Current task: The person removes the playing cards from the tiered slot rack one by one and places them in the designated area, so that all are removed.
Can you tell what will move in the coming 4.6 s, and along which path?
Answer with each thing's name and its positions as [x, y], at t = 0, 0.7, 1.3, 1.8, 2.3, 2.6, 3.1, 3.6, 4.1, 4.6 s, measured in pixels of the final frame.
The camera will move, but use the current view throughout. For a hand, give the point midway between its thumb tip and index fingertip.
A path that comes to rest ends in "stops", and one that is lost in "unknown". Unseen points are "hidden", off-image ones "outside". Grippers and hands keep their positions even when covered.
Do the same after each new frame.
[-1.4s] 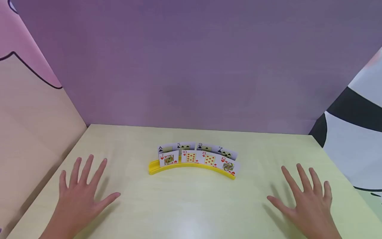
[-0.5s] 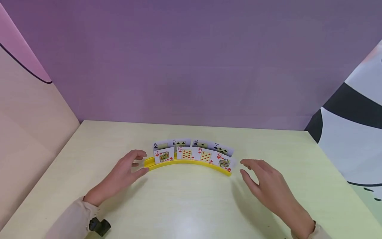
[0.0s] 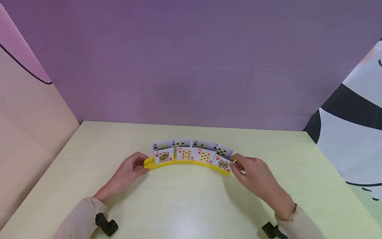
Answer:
queen of hearts playing card: [223, 165] [226, 163] [234, 167] [247, 167] [247, 160] [245, 155] [239, 147] [235, 140] [236, 144] [235, 148]
right hand: [236, 163] [240, 161] [245, 163] [258, 161] [255, 156] [254, 150] [250, 142] [246, 136] [247, 143] [245, 148]

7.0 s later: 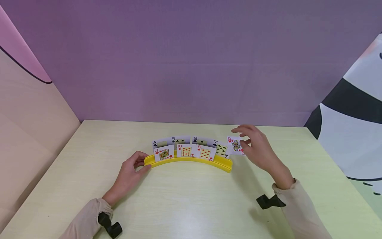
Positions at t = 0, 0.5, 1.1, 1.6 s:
right hand: [243, 136] [233, 138] [224, 146] [217, 154]

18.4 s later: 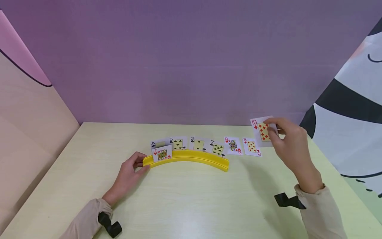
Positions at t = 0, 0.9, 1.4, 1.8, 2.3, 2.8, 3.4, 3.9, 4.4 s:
ten of diamonds playing card: [264, 131] [274, 134] [274, 140] [274, 143] [274, 149] [272, 150] stops
right hand: [272, 126] [280, 130] [281, 137] [281, 140] [279, 146] [275, 149] [274, 148] [274, 149] [270, 142]

